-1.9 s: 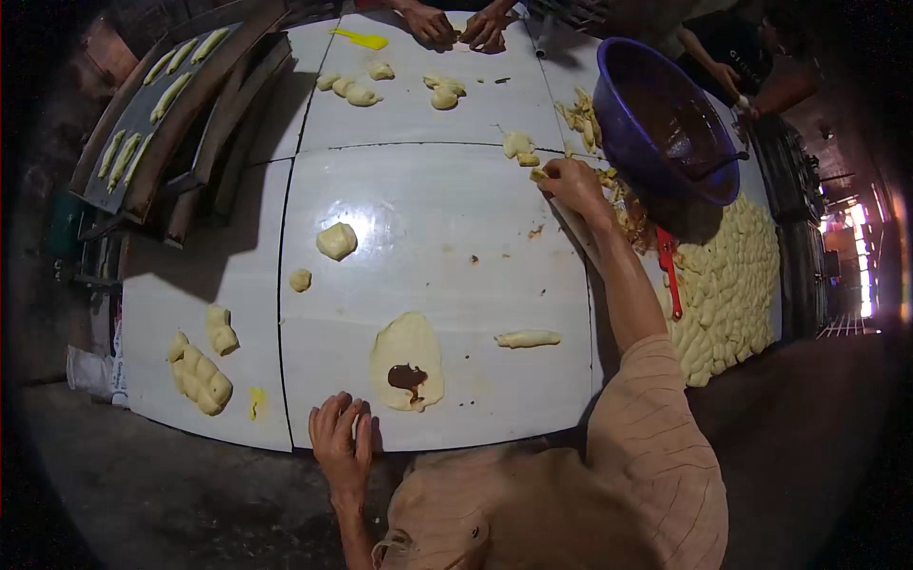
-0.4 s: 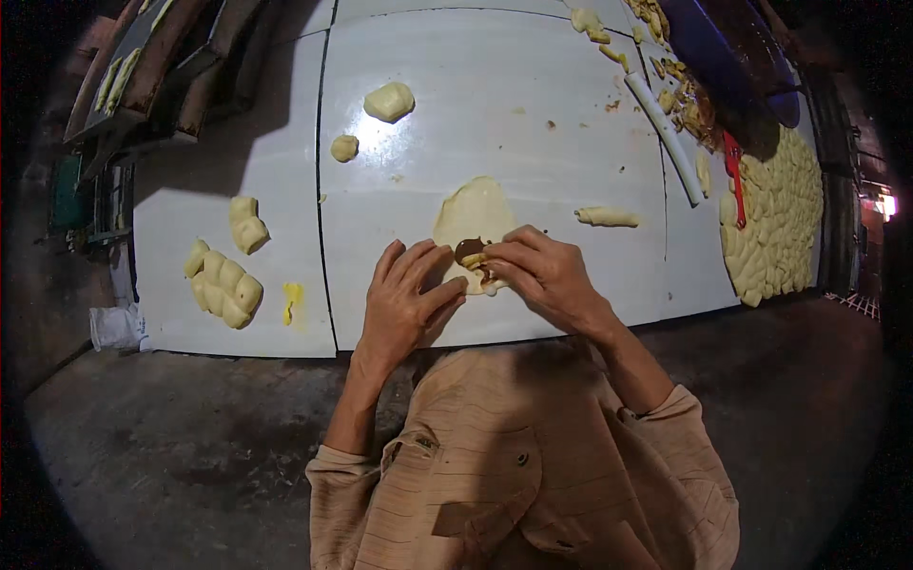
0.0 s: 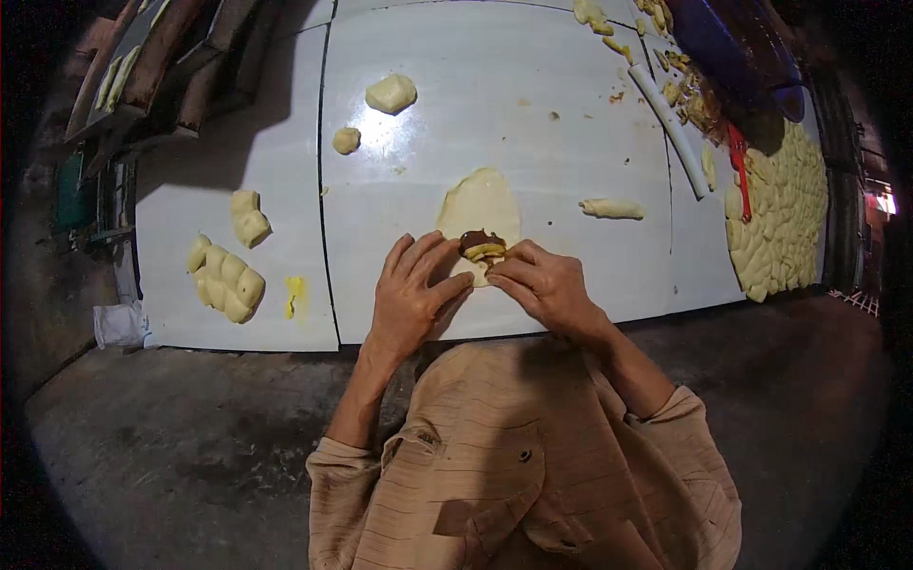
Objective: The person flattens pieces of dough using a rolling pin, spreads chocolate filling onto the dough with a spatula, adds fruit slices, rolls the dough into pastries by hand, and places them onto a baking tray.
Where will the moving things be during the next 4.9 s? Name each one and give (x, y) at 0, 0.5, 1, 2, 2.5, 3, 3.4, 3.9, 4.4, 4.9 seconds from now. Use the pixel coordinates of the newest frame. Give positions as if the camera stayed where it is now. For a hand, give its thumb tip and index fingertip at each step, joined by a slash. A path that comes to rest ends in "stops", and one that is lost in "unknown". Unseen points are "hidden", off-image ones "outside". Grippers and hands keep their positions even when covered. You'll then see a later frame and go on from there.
chocolate-filled dough pastry: (478, 225) (476, 224) (479, 214) (475, 214) (474, 207) (478, 205) (475, 199) (472, 192) (466, 183) (486, 178)
left hand: (460, 287)/(465, 274) (459, 285)/(460, 270) (446, 240)/(455, 217) (448, 245)/(453, 224) (442, 225)/(442, 193) (465, 230)/(456, 168) (459, 230)/(461, 182) (447, 208)/(447, 178) (441, 191)/(443, 162) (460, 182)/(460, 162)
right hand: (493, 282)/(495, 267) (511, 278)/(512, 265) (507, 230)/(504, 216) (498, 237)/(500, 223) (503, 230)/(498, 205) (507, 225)/(495, 196) (505, 220)/(500, 197) (499, 198)/(492, 168) (492, 188)/(488, 163) (529, 169)/(521, 164)

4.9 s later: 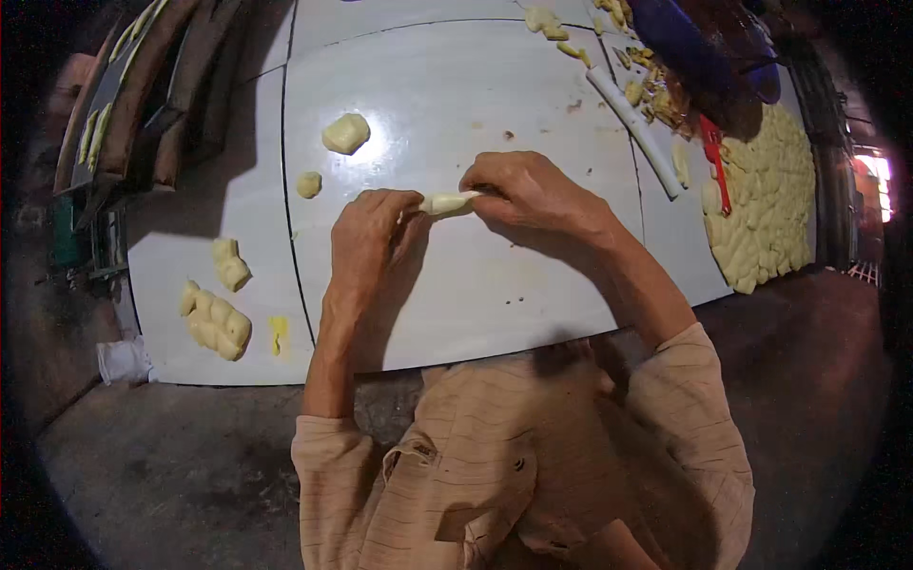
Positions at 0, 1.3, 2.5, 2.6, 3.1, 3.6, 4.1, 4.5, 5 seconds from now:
chocolate-filled dough pastry: (447, 204) (569, 244) (477, 230) (405, 227) (55, 199) (81, 141) stops
rolled dough pastry: (575, 223) (575, 223) (471, 212) (400, 209) (57, 185) (80, 138) (76, 138) (73, 145) (73, 145)
left hand: (419, 212)/(417, 193) (535, 251)/(540, 232) (438, 242)/(439, 221) (378, 247)/(378, 220) (73, 199)/(66, 187) (81, 153)/(80, 152) (90, 134)/(82, 133) (109, 128)/(104, 127) (66, 185)/(53, 175)
right hand: (485, 193)/(478, 187) (592, 248)/(595, 234) (517, 206)/(502, 181) (459, 199)/(440, 177) (99, 122)/(90, 122) (103, 102)/(97, 105) (97, 110)/(102, 100) (109, 108)/(119, 95) (52, 184)/(57, 172)

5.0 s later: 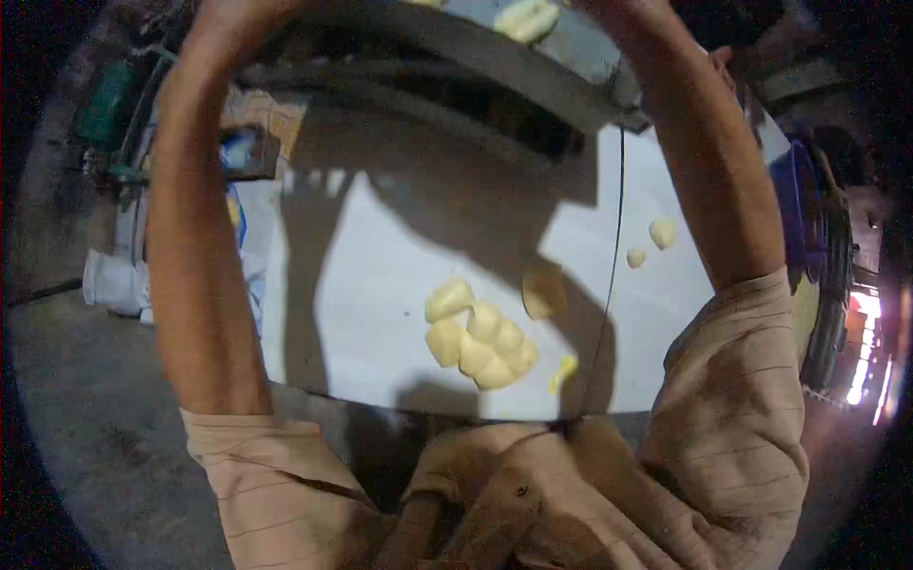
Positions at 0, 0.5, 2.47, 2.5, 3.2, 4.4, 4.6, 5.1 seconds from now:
single portion of dough: (662, 232) (662, 232) (670, 254) (684, 265) (675, 333) (695, 324) stops
white rolling pin: (749, 283) (749, 283) (749, 283) (749, 283) (749, 283) (666, 300) (664, 286) (659, 327)
left hand: (289, 7)/outside (339, 410)/(302, 381) (641, 307)/(635, 274) (642, 311)/(637, 278) (656, 374)/(660, 332) (672, 273)/(666, 241) (653, 255)/(650, 239) (668, 319)/(662, 283)
right hand: outside (574, 400)/(567, 376) (653, 250)/(648, 244) (668, 260)/(662, 253) (661, 364)/(668, 321) (683, 274)/(697, 248) (689, 278)/(694, 247) (678, 335)/(689, 306)

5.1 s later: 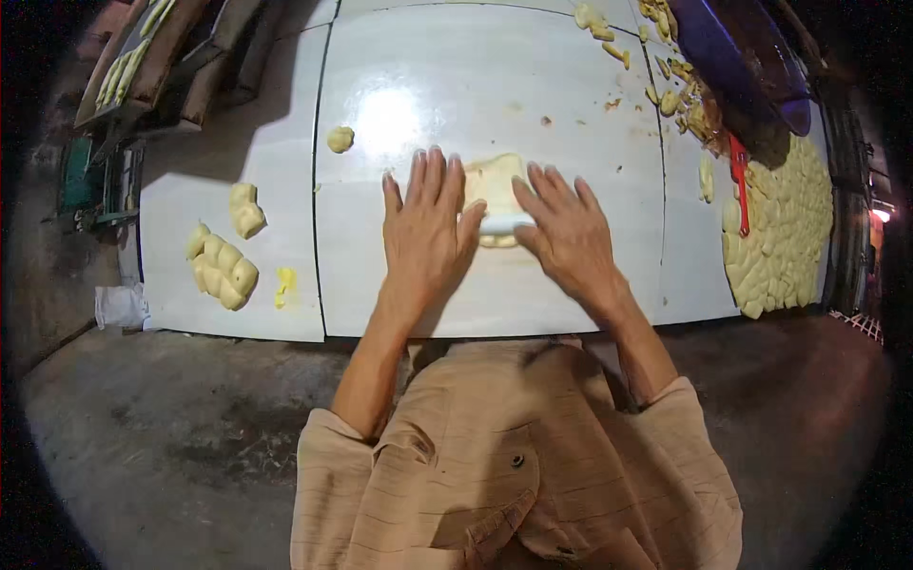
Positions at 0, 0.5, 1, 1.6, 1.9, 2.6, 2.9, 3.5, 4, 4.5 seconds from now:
white rolling pin: (499, 224) (492, 235) (465, 151) (583, 99) stops
rounded clump of dough pieces: hidden hidden hidden hidden (765, 293) (756, 296) (771, 298) (757, 300) (819, 371) (728, 221)
left hand: (484, 208)/(454, 160) (476, 240)/(444, 192) (432, 79)/(423, 39) (489, 213)/(461, 153) (473, 211)/(463, 157) (719, 288)/(716, 256) (730, 304)/(747, 281) (718, 283)/(737, 258) (745, 293)/(755, 273) (718, 221)/(711, 202)
right hand: (522, 231)/(525, 183) (519, 238)/(522, 189) (491, 134)/(489, 88) (478, 219)/(498, 157) (592, 236)/(607, 213) (740, 300)/(745, 309) (743, 288)/(741, 296) (748, 306)/(745, 294) (808, 390)/(814, 364) (727, 229)/(723, 204)

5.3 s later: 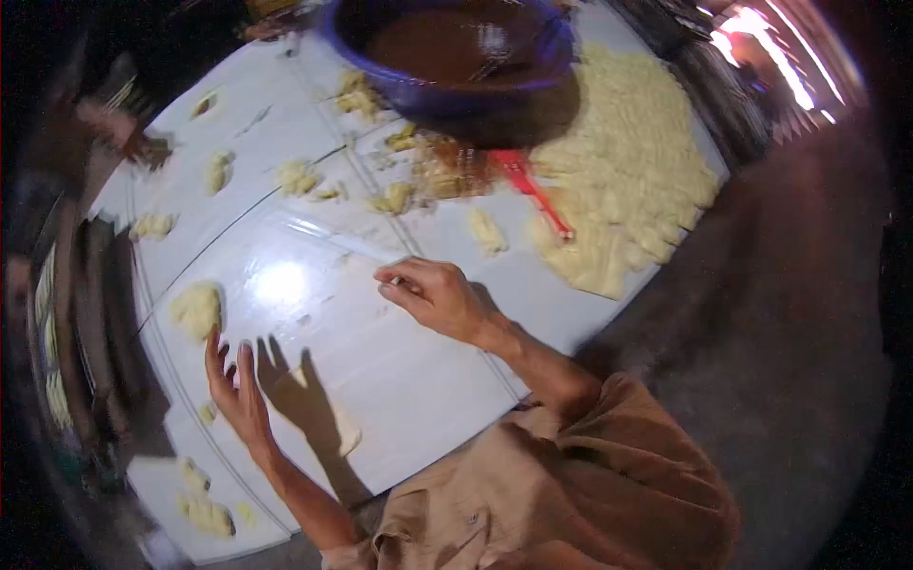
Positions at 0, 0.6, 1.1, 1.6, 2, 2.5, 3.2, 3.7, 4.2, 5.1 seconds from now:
elongated clump of dough pieces: (606, 266) (606, 266) (621, 286) (619, 307) (207, 328) (245, 254) (246, 246) stops
large clump of dough pieces: (589, 258) (589, 258) (589, 258) (589, 258) (589, 258) (589, 258) (589, 258) (576, 260) (595, 350) (373, 439)
left hand: (251, 341)/(223, 323) (615, 330)/(591, 299) (646, 314)/(633, 308) (614, 346)/(597, 340) (226, 354)/(215, 367) (299, 298)/(273, 284) (545, 296)/(531, 267) (588, 274)/(548, 267) (600, 361)/(592, 353) (377, 448)/(368, 422)
right hand: (398, 284)/(395, 269) (626, 256)/(640, 245) (629, 288)/(632, 286) (634, 314)/(626, 292) (229, 309)/(226, 289) (256, 211)/(244, 198) (614, 259)/(619, 254) (583, 252)/(595, 248) (618, 335)/(613, 316) (392, 422)/(385, 408)

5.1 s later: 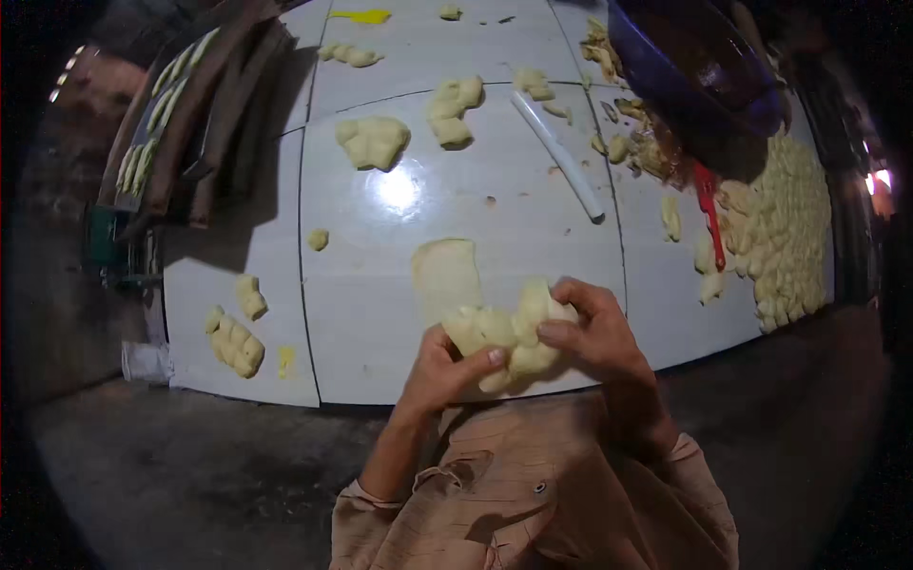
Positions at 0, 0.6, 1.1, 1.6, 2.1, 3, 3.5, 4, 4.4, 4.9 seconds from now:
large clump of dough pieces: (511, 336) (331, 189) (322, 178) (333, 183) stops
stained piece of dough: (705, 254) (705, 254) (705, 254) (705, 254) (705, 254) (709, 302) (706, 331) (627, 242) (467, 176) (470, 164)
small piece of dough: (710, 286) (710, 286) (710, 286) (710, 286) (709, 285) (756, 338) (738, 343) (738, 288) (660, 276) (553, 269)
red spatula: (709, 212) (709, 212) (709, 212) (709, 212) (709, 212) (709, 212) (709, 212) (714, 243) stops
left hand: (503, 349)/(500, 321) (311, 165)/(281, 148) (345, 205)/(324, 182) (317, 223)/(300, 201) (684, 265)/(684, 230) (695, 302)/(710, 278) (706, 340)/(710, 320) (618, 254)/(619, 224) (441, 183)/(434, 170) (467, 252)/(457, 218)
right hand: (541, 327)/(539, 311) (359, 228)/(367, 220) (354, 190)/(359, 177) (463, 212)/(465, 199) (696, 285)/(715, 280) (754, 341)/(753, 329) (743, 325)/(734, 327) (724, 280)/(735, 273) (652, 278)/(652, 262) (554, 258)/(557, 230)

